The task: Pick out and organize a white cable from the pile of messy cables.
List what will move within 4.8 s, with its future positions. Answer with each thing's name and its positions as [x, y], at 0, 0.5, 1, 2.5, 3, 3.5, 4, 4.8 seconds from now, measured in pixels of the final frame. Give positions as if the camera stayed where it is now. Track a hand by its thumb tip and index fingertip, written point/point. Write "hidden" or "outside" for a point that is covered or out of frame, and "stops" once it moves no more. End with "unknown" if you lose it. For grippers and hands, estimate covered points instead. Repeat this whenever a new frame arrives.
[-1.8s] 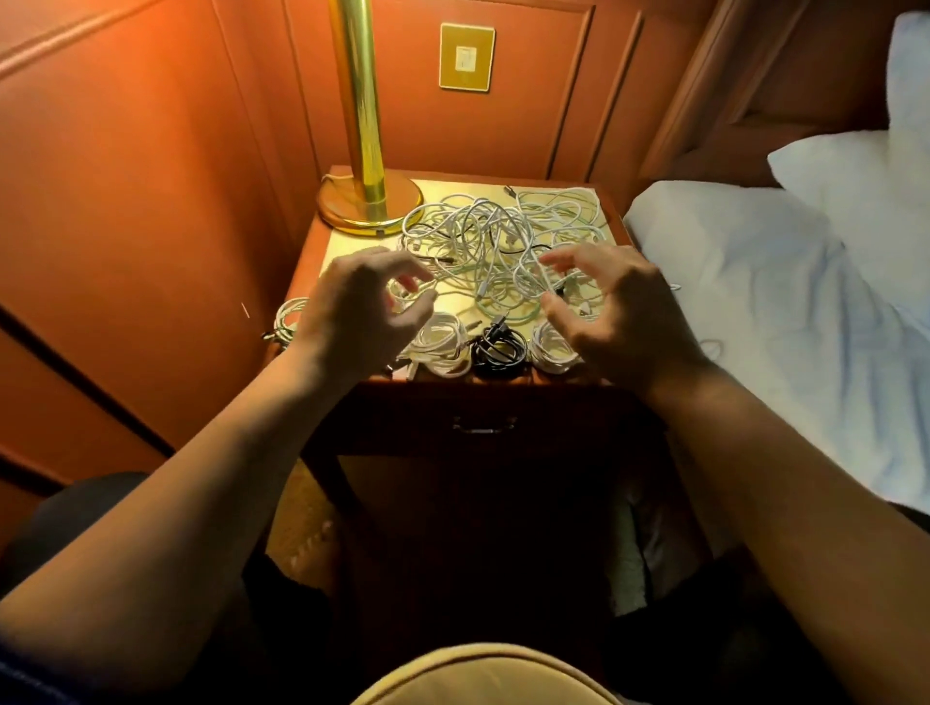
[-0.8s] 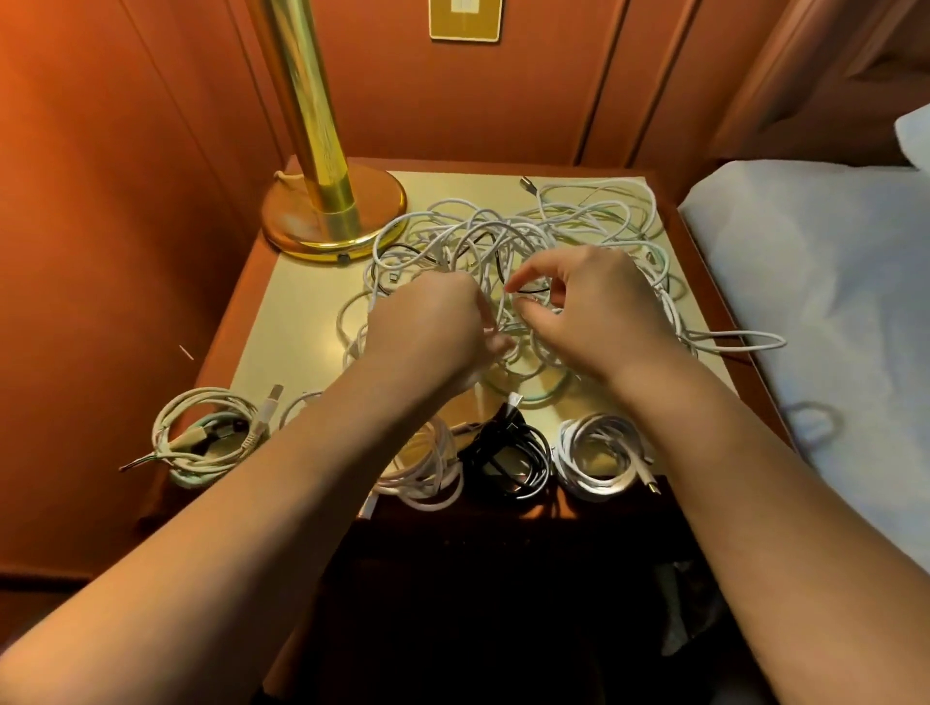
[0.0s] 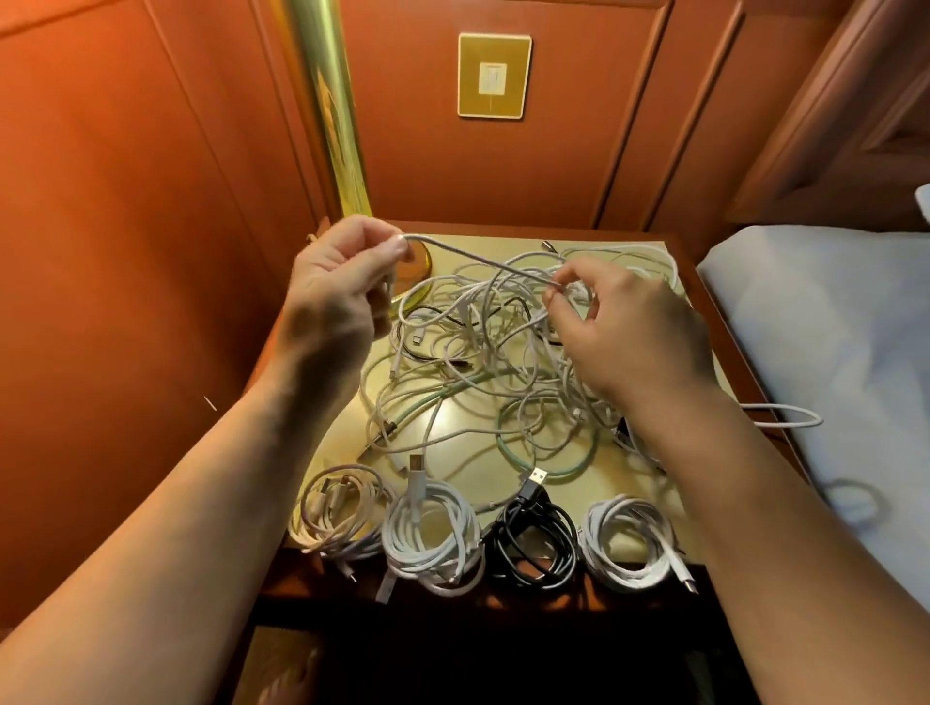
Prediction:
white charging cable: [480, 260] [467, 238] [498, 267] [388, 236] [321, 219] [367, 220] [388, 235] [492, 326]
left hand: [391, 244]/[411, 259] [361, 239]/[396, 265] [495, 333]/[481, 353] [396, 229]/[425, 261] [343, 202]/[343, 234] [405, 177]/[389, 239] [443, 196]/[423, 243] [510, 326]/[473, 305]
right hand: [551, 285]/[557, 282] [491, 315]/[481, 333] [523, 246]/[496, 276] [472, 306]/[467, 295] [463, 312]/[459, 272] [466, 310]/[475, 278] [452, 330]/[458, 309] [489, 293]/[516, 316]

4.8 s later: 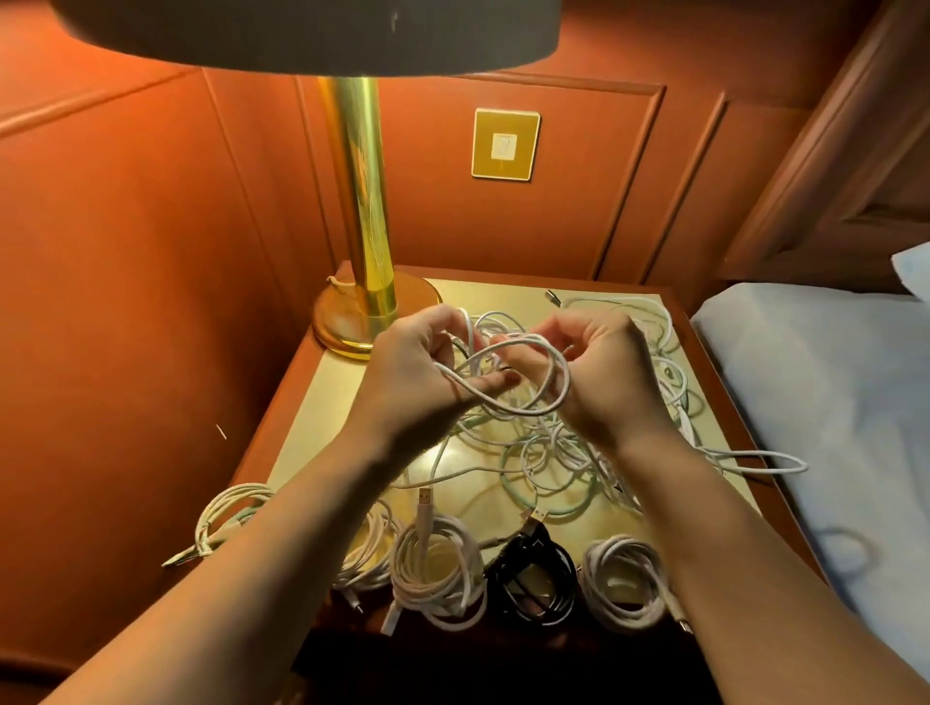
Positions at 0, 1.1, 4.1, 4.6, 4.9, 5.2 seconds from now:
white charging cable: [501, 371] [425, 275] outside outside outside outside
left hand: [518, 371]/[484, 351] [447, 265]/[467, 288] outside outside [510, 702]/outside [500, 657]/[564, 658]
right hand: [499, 341]/[523, 362] [455, 374]/[462, 369] outside outside outside outside

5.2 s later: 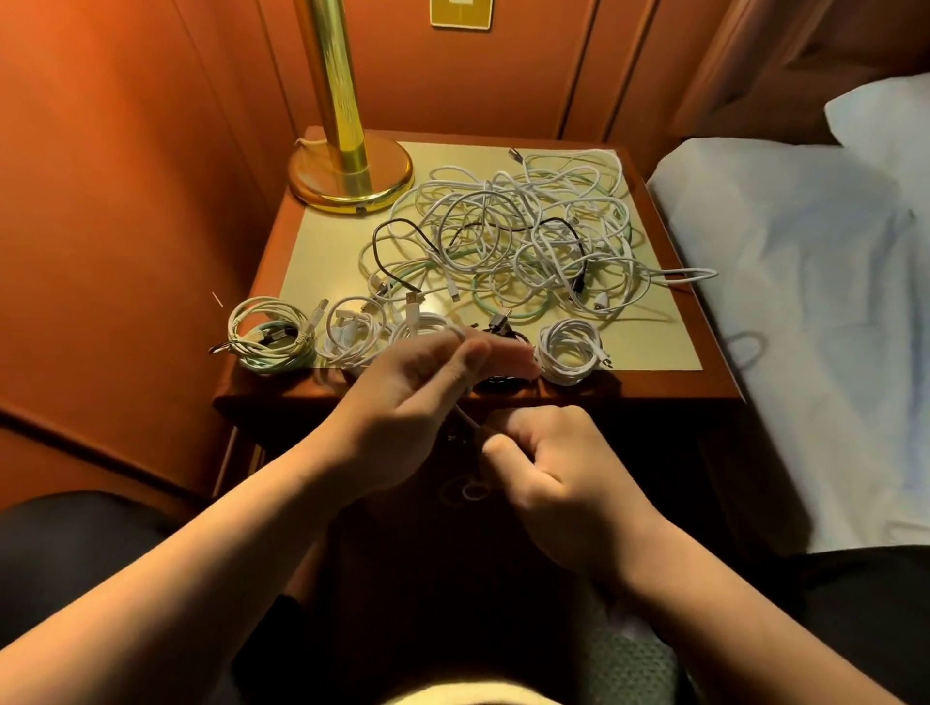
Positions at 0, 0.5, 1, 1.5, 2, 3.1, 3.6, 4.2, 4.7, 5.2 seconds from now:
white charging cable: [469, 419] [496, 413] [467, 384] [504, 397] [491, 434] [481, 389] [467, 381] [442, 329] [459, 377] [477, 388]
left hand: [474, 346]/[518, 354] [507, 376]/[499, 473] [461, 325]/[528, 344] [507, 366]/[507, 431] [491, 349]/[484, 402] [490, 345]/[476, 406] [481, 358]/[492, 391] [450, 311]/[463, 339] [479, 333]/[450, 386] [460, 293]/[448, 390]
right hand: [479, 430]/[504, 477] [518, 395]/[509, 380] [480, 407]/[476, 452] [522, 383]/[520, 423] [495, 372]/[464, 406] [472, 392]/[480, 398] [499, 359]/[490, 350] [474, 380]/[495, 421] [493, 350]/[460, 332] [488, 365]/[490, 369]

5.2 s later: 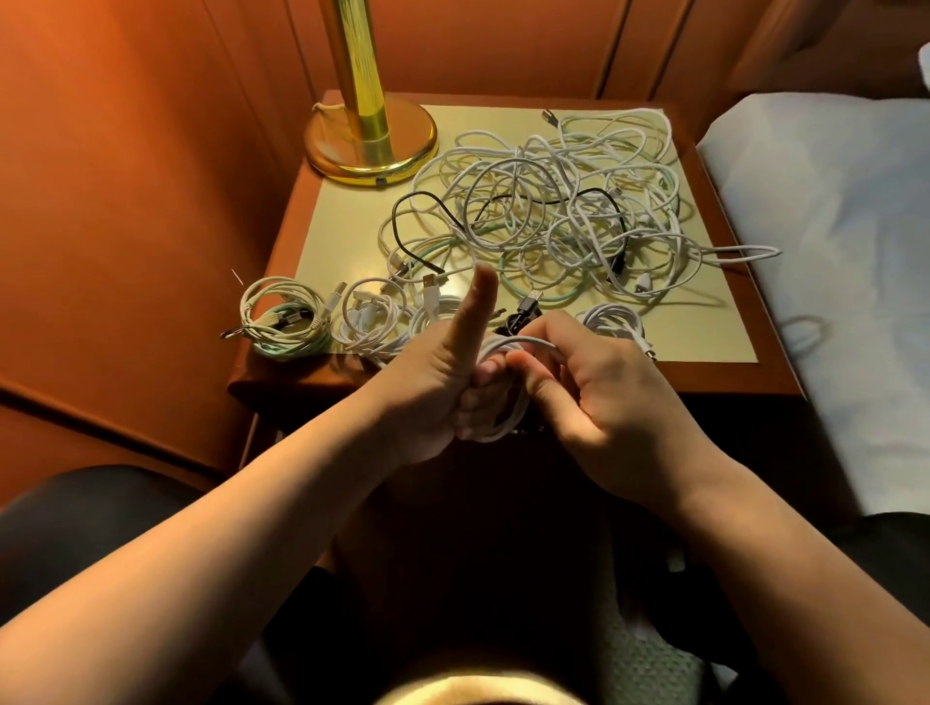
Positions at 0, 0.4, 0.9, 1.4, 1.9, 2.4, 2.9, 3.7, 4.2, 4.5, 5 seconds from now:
white charging cable: [506, 385] [497, 394] [462, 335] [470, 327] [490, 357] [496, 374] [471, 369] [470, 397] [504, 451] [527, 403] [553, 378]
left hand: [488, 279]/[473, 387] [478, 272]/[462, 385] [451, 267]/[440, 319] [448, 260]/[436, 304] [476, 289]/[460, 324] [497, 312]/[498, 358] [475, 290]/[455, 341] [484, 338]/[453, 357] [525, 359]/[526, 393] [515, 325]/[514, 363] [532, 415]/[510, 396]
right hand: [518, 360]/[519, 363] [504, 352]/[497, 375] [514, 386]/[503, 419] [559, 353]/[549, 342] [510, 375]/[491, 375] [480, 427]/[477, 404] [510, 508]/[529, 479] [510, 514]/[498, 446] [531, 349]/[499, 448] [559, 336]/[583, 401] [597, 327]/[610, 381]

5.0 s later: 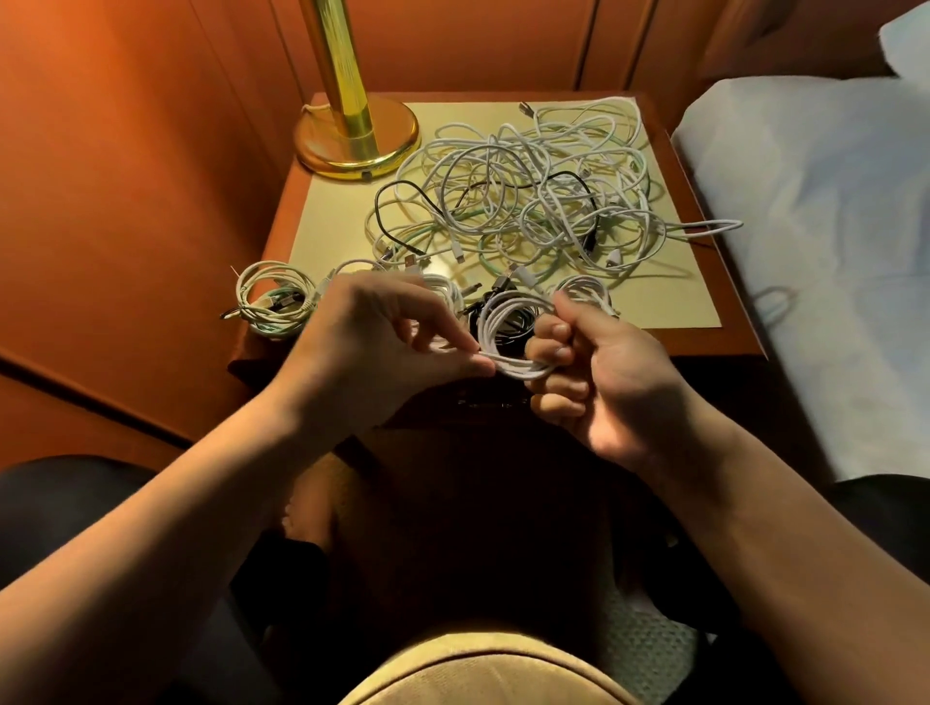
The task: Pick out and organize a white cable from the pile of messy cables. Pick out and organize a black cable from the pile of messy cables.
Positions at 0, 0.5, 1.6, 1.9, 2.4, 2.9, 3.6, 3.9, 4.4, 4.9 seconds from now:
white charging cable: [516, 334] [500, 366] [497, 377] [493, 371] [494, 363] [490, 353] [575, 346] [680, 287] [640, 312] [639, 319]
left hand: [494, 364]/[476, 350] [460, 379]/[447, 365] [491, 379]/[488, 372] [480, 378]/[469, 366] [503, 377]/[485, 330] [475, 297]/[456, 292] [539, 327]/[529, 314] [673, 272]/[651, 253] [646, 298]/[630, 277] [575, 249]/[559, 236]
right hand: [559, 291]/[567, 335] [525, 315]/[549, 360] [516, 321]/[546, 366] [512, 317]/[520, 359] [519, 311]/[526, 358] [496, 319]/[511, 366] [582, 302]/[577, 344] [707, 246]/[693, 255] [678, 290]/[667, 288] [675, 230]/[675, 235]

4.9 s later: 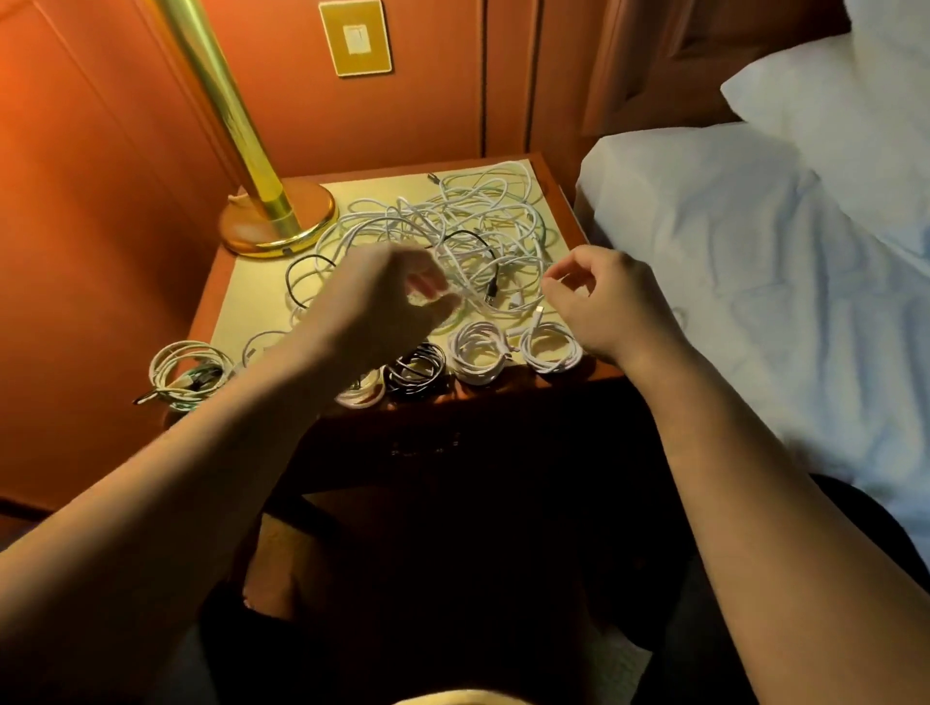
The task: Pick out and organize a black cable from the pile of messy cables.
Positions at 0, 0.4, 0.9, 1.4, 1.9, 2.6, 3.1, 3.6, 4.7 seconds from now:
thin black cable: [450, 240] [450, 240] [304, 255] [298, 195] [321, 143] [244, 159] [367, 197] [350, 183] [403, 300]
left hand: [456, 300]/[444, 289] [324, 258]/[313, 264] [303, 271]/[292, 281] [259, 168]/[274, 186] [322, 213]/[317, 197] [206, 128]/[208, 135] [367, 217]/[362, 204] [349, 192]/[345, 187] [346, 284]/[367, 322]
right hand: [545, 273]/[548, 277] [408, 259]/[413, 267] [339, 245]/[342, 246] [317, 244]/[311, 244] [352, 209]/[348, 213] [381, 219]/[389, 228] [375, 219]/[372, 234] [361, 233]/[367, 247] [400, 170]/[357, 236]

